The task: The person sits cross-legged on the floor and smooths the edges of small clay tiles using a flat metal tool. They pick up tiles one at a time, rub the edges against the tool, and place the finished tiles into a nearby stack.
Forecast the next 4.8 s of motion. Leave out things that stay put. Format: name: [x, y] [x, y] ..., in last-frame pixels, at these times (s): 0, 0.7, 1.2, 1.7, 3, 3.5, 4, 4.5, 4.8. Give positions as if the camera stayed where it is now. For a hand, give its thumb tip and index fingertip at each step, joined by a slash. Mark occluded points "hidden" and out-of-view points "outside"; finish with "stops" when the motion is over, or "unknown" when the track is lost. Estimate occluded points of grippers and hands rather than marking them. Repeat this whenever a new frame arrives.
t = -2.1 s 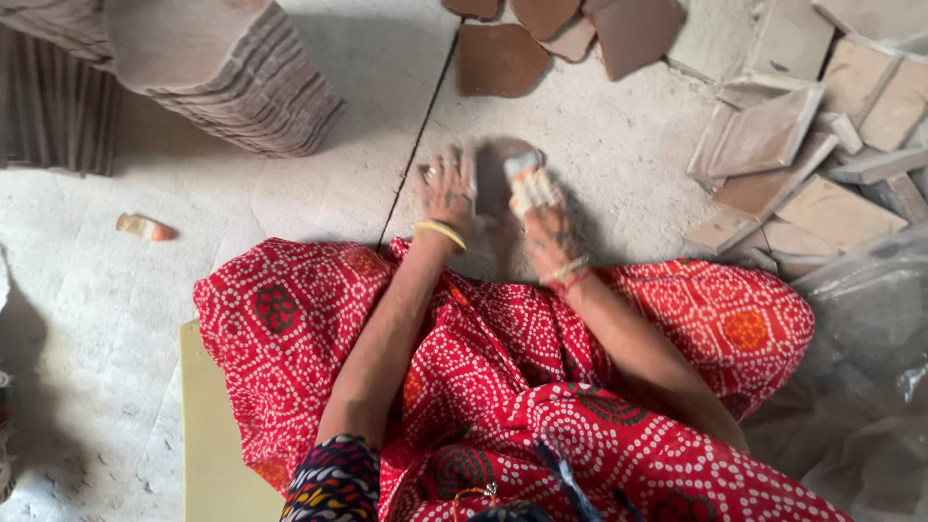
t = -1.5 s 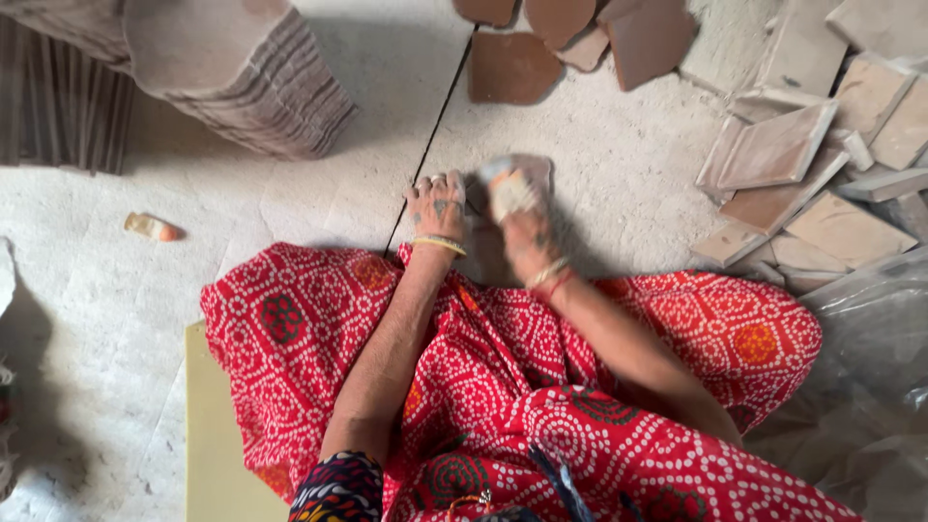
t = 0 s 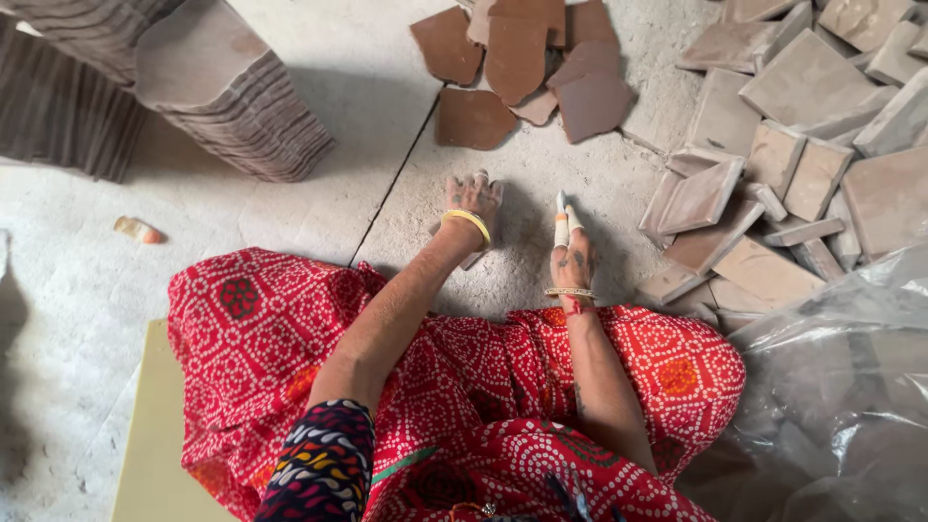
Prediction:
small brown clay tile: [478, 232] [444, 260] [441, 266] [438, 276] [425, 275] [420, 271] [428, 280] [415, 273] [416, 268]
flat metal tool: [561, 207] [533, 226] [445, 249] [449, 254] [409, 272] [435, 264] [377, 275] [445, 248] [394, 260]
left hand: [497, 235]/[497, 179] [438, 277]/[429, 250] [442, 273]/[447, 261] [447, 289]/[454, 276] [437, 290]/[432, 274] [428, 291]/[429, 265] [434, 274]/[432, 261] [414, 275]/[422, 263] [419, 275]/[418, 270]
right hand: [563, 231]/[568, 212] [539, 264]/[537, 245] [469, 286]/[455, 265] [475, 303]/[467, 277] [428, 305]/[411, 287] [464, 300]/[439, 284] [403, 307]/[395, 294] [458, 291]/[448, 271] [421, 295]/[415, 271]

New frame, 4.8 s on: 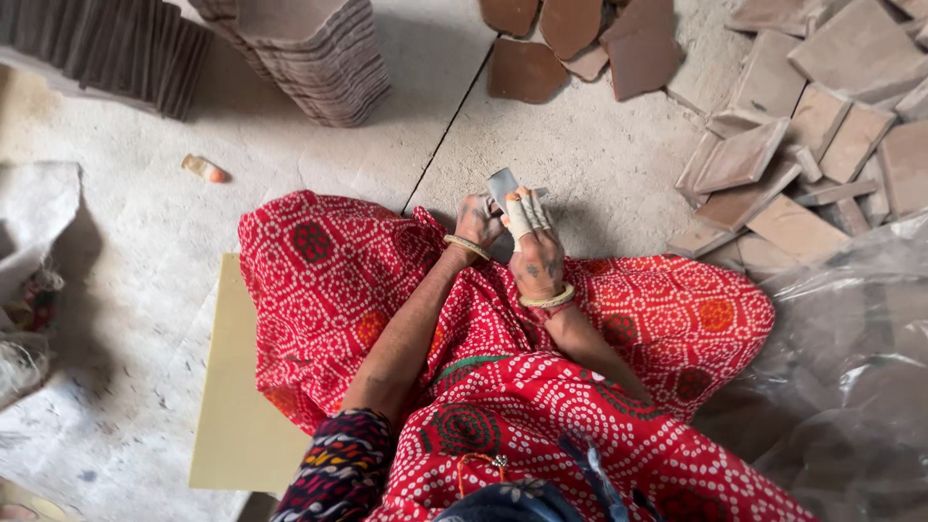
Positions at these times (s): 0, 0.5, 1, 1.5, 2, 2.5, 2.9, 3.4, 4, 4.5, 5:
small brown clay tile: [510, 202] [528, 209] [496, 223] [496, 218] [502, 226] [499, 222] [500, 225] [501, 232] [494, 235] [498, 224] [501, 219]
flat metal tool: [505, 190] [557, 193] [505, 200] [506, 196] [515, 201] [509, 189] [509, 192] [507, 200] [489, 204] [499, 185] [516, 178]
left hand: [513, 208]/[511, 204] [511, 209]/[526, 200] [496, 234]/[506, 206] [504, 228]/[504, 208] [505, 236]/[506, 216] [511, 237]/[503, 221] [506, 239]/[504, 211] [510, 243]/[507, 221] [509, 231]/[508, 216] [507, 237]/[507, 218] [497, 240]/[510, 202]
right hand: [526, 222]/[524, 201] [565, 226]/[558, 209] [531, 236]/[517, 218] [535, 228]/[518, 202] [521, 216]/[522, 199] [514, 208]/[515, 192] [517, 209]/[523, 187] [520, 221]/[527, 194] [498, 221]/[506, 199] [506, 196]/[519, 179] [522, 201]/[531, 177]

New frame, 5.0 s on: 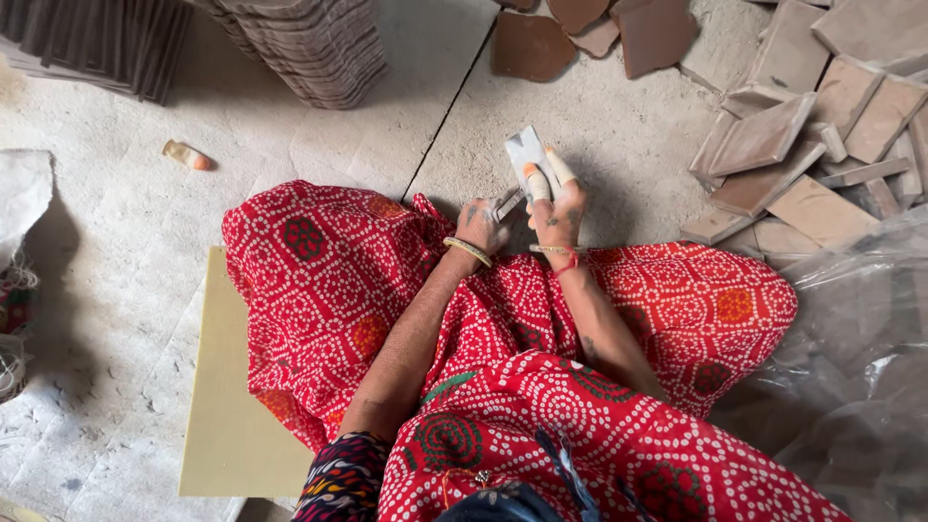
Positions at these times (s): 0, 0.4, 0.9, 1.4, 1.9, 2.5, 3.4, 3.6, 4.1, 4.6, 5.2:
small brown clay tile: [509, 204] [508, 205] [513, 195] [515, 193] [517, 191] [506, 192] [518, 189] [518, 185] [525, 184] [523, 198] [531, 199]
flat metal tool: [528, 157] [527, 162] [531, 145] [540, 158] [559, 157] [525, 154] [540, 157] [541, 150] [549, 141] [546, 155] [548, 145]
left hand: [505, 227]/[519, 185] [510, 225]/[520, 186] [509, 214]/[527, 183] [507, 210]/[533, 188] [515, 206]/[513, 194] [516, 204]/[521, 192] [520, 204]/[522, 184] [519, 201]/[534, 179] [524, 197]/[538, 174] [525, 217]/[530, 186] [525, 228]/[525, 191]
right hand: [534, 182]/[545, 156] [536, 172]/[551, 148] [532, 167]/[547, 145] [541, 174]/[558, 154] [558, 172]/[567, 155] [532, 194]/[547, 156] [544, 173]/[559, 151] [542, 173]/[559, 152] [545, 160]/[563, 136] [549, 174]/[561, 153] [554, 152]/[565, 137]

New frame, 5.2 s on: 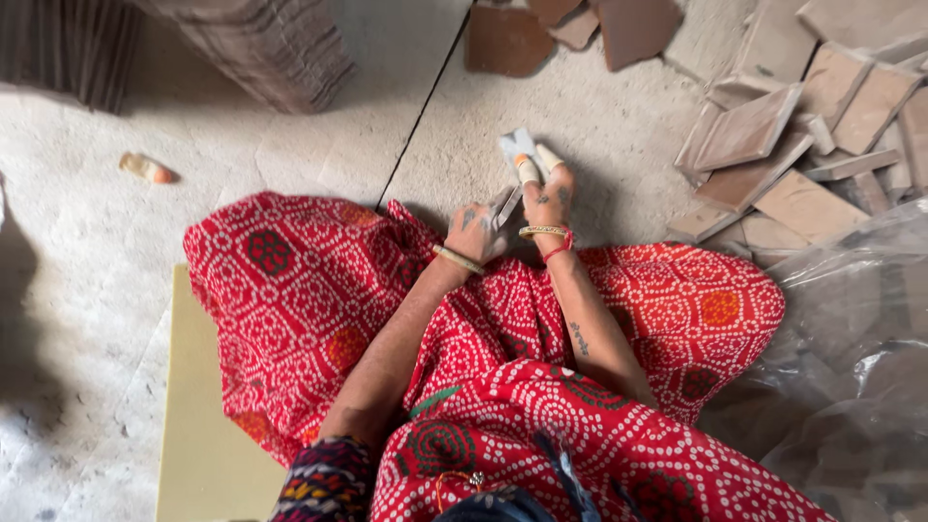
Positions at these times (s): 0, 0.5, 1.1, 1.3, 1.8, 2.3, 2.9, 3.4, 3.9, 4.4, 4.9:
small brown clay tile: [508, 207] [496, 216] [505, 214] [500, 217] [491, 218] [513, 201] [517, 207] [515, 209] [526, 213] [510, 209] [514, 211]
flat metal tool: [522, 152] [510, 166] [527, 161] [514, 165] [509, 163] [525, 147] [529, 153] [541, 155] [541, 159] [529, 181] [530, 176]
left hand: [503, 238]/[501, 199] [496, 241]/[501, 202] [495, 246]/[501, 211] [496, 244]/[499, 211] [518, 243]/[519, 203] [511, 229]/[519, 178] [511, 233]/[522, 185] [496, 236]/[530, 190] [503, 241]/[543, 203] [501, 233]/[529, 193] [506, 236]/[531, 211]
right hand: [528, 160]/[540, 143] [520, 174]/[527, 157] [526, 176]/[535, 157] [522, 182]/[530, 164] [514, 183]/[529, 159] [529, 158]/[539, 142] [542, 175]/[548, 146] [543, 175]/[561, 151] [545, 177]/[558, 154] [533, 200]/[550, 175] [531, 192]/[547, 170]

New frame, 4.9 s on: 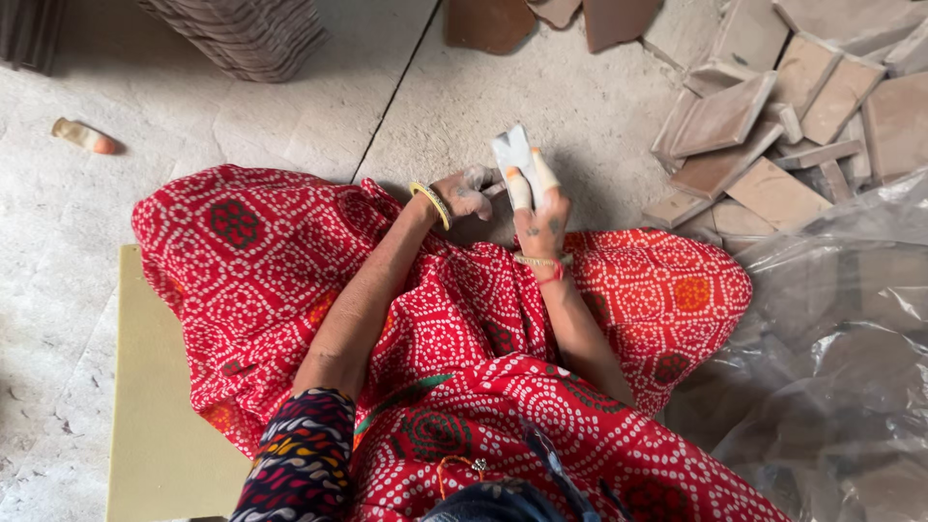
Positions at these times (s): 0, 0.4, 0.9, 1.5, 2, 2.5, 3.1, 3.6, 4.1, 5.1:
small brown clay tile: [494, 191] [487, 194] [463, 192] [467, 189] [487, 186] [480, 189] [494, 191] [482, 188] [469, 211] [467, 193]
flat metal tool: [513, 154] [512, 150] [502, 154] [514, 157] [541, 154] [491, 154] [509, 134] [510, 143] [505, 159] [508, 126]
left hand: [486, 217]/[511, 192] [500, 206]/[505, 186] [478, 205]/[482, 191] [469, 203]/[470, 201] [479, 213]/[496, 162] [497, 192]/[492, 167] [494, 210]/[501, 161] [485, 207]/[490, 176] [478, 237]/[477, 187] [462, 215]/[476, 166]
right hand: [514, 170]/[531, 147] [507, 171]/[525, 154] [502, 168]/[527, 143] [513, 162]/[538, 129] [539, 169]/[544, 156] [500, 172]/[517, 151] [512, 156]/[538, 139] [515, 150]/[535, 109] [502, 175]/[528, 146] [506, 140]/[534, 111]

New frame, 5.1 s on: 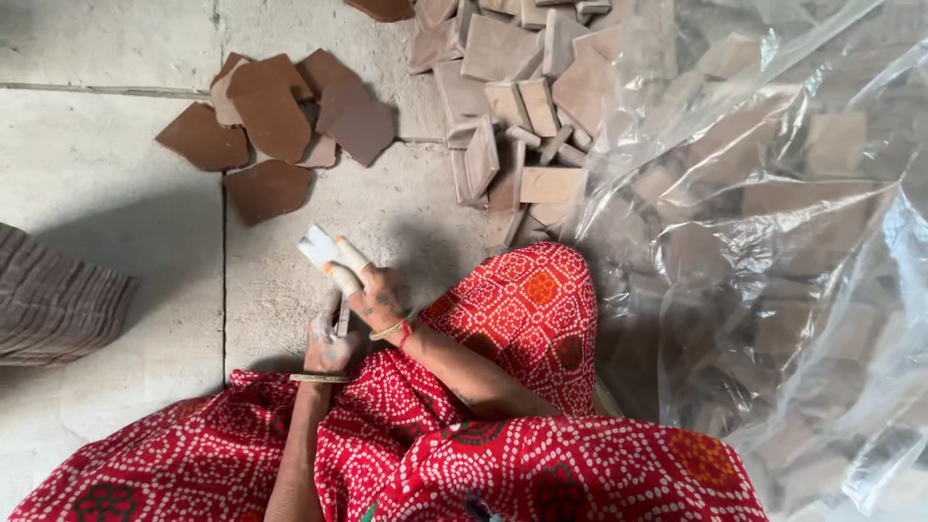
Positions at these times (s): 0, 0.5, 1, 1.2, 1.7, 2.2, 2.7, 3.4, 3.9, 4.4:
small brown clay tile: [344, 316] [343, 314] [351, 307] [354, 308] [363, 316] [373, 305] [364, 298] [363, 295] [370, 301] [360, 291]
flat metal tool: [322, 251] [320, 255] [339, 267] [341, 268] [351, 260] [359, 252] [371, 266] [351, 259] [352, 247] [367, 261]
left hand: [349, 337]/[338, 290] [365, 331]/[350, 287] [359, 330]/[344, 276] [359, 331]/[362, 277] [357, 340]/[378, 296] [366, 335]/[384, 288] [362, 331]/[378, 281] [365, 323]/[381, 280] [371, 327]/[384, 280] [363, 316]/[369, 268]
right hand: [326, 262]/[336, 228] [327, 266]/[334, 238] [352, 281]/[355, 258] [359, 287]/[361, 260] [359, 276]/[367, 266] [376, 269]/[378, 255] [388, 275]/[390, 252] [364, 271]/[366, 246] [366, 271]/[370, 260] [382, 270]/[386, 246]

